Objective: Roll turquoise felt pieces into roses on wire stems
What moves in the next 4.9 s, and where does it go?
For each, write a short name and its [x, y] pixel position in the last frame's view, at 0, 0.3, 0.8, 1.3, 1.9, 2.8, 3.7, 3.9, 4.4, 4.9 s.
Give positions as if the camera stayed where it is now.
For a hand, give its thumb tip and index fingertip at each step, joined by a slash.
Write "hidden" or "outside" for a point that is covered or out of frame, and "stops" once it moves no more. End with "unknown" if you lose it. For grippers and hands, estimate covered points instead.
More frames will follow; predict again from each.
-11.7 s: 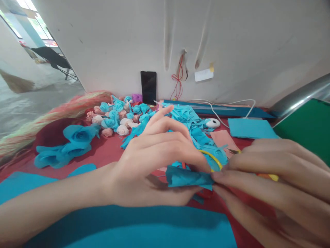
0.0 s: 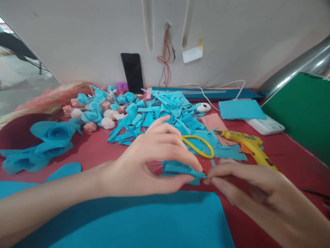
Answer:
turquoise felt rose on wire stem: [181, 170] [182, 168] [181, 164] [188, 150] [191, 146] [190, 152] [196, 154] [198, 155] [198, 152] [198, 155]
left hand: [189, 173]/[197, 173] [188, 173]/[196, 169] [189, 172]/[201, 158] [191, 162]/[188, 112] [197, 170]/[206, 175] [202, 175]/[209, 173] [201, 174]/[199, 170] [206, 181]/[204, 164] [203, 179]/[208, 171] [205, 184]/[213, 180]
right hand: [213, 177]/[205, 183] [215, 169]/[208, 175] [215, 182]/[207, 193] [216, 171]/[211, 175] [228, 169]/[216, 178] [219, 176]/[208, 174] [211, 174]/[198, 171] [219, 182]/[205, 177] [222, 172]/[215, 173] [213, 179]/[219, 212]

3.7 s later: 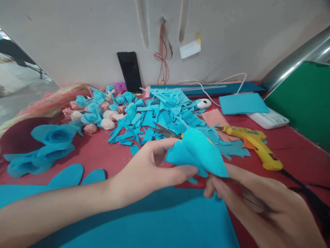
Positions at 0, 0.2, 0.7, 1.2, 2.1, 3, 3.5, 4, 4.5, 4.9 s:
turquoise felt rose on wire stem: [195, 152] [197, 153] [197, 149] [197, 153] [193, 157] [190, 162] [195, 159] [193, 162] [196, 160] [194, 168]
left hand: [201, 172]/[198, 167] [206, 179]/[203, 161] [203, 177]/[207, 169] [205, 182]/[213, 178] [208, 189]/[206, 179] [171, 132]/[203, 149] [209, 192]/[212, 180] [201, 191]/[204, 178] [202, 192]/[204, 171] [207, 187]/[207, 176]
right hand: [211, 172]/[198, 168] [219, 179]/[205, 175] [222, 169]/[215, 170] [213, 177]/[220, 211] [215, 182]/[208, 180] [218, 181]/[208, 177] [223, 184]/[210, 177] [217, 187]/[204, 185] [209, 181]/[199, 174] [217, 181]/[209, 177]

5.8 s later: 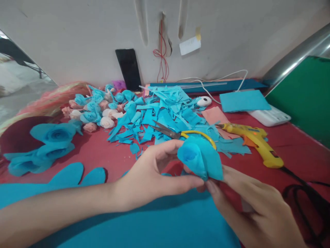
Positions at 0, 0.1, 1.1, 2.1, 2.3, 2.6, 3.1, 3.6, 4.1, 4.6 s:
turquoise felt rose on wire stem: [198, 158] [198, 158] [187, 166] [181, 175] [182, 177] [182, 178] [182, 181] [179, 188] [185, 182] [196, 169]
left hand: [205, 188]/[208, 167] [205, 184]/[209, 167] [206, 192]/[206, 169] [181, 185]/[202, 175] [184, 183]/[205, 176] [185, 184]/[205, 176] [187, 180]/[204, 179] [197, 160]/[214, 178] [196, 185]/[215, 164] [200, 189]/[206, 164]
right hand: [208, 182]/[205, 187] [209, 183]/[203, 185] [211, 189]/[203, 192] [207, 190]/[197, 184] [199, 190]/[195, 188] [202, 188]/[197, 190] [199, 189]/[195, 191] [202, 190]/[195, 189] [195, 188]/[196, 193] [202, 193]/[200, 182]

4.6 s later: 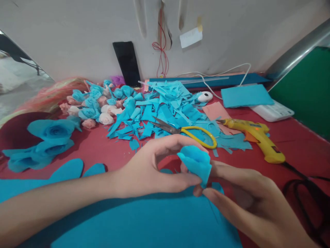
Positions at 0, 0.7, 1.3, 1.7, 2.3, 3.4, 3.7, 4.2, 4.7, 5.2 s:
turquoise felt rose on wire stem: [196, 164] [203, 189] [213, 178] [218, 174] [218, 175] [194, 175] [192, 176] [184, 173] [180, 168] [181, 171]
left hand: [201, 184]/[207, 158] [199, 185]/[219, 175] [200, 190]/[220, 160] [192, 168]/[193, 177] [197, 170]/[194, 180] [192, 191]/[215, 159] [193, 188]/[214, 159] [205, 201]/[218, 164] [200, 187]/[216, 160] [197, 182]/[195, 186]
right hand: [203, 188]/[201, 177] [219, 185]/[203, 183] [222, 181]/[203, 159] [208, 182]/[196, 165] [226, 178]/[217, 154] [218, 180]/[206, 174] [216, 176]/[203, 170] [214, 178]/[203, 176] [212, 179]/[203, 178] [212, 176]/[203, 176]

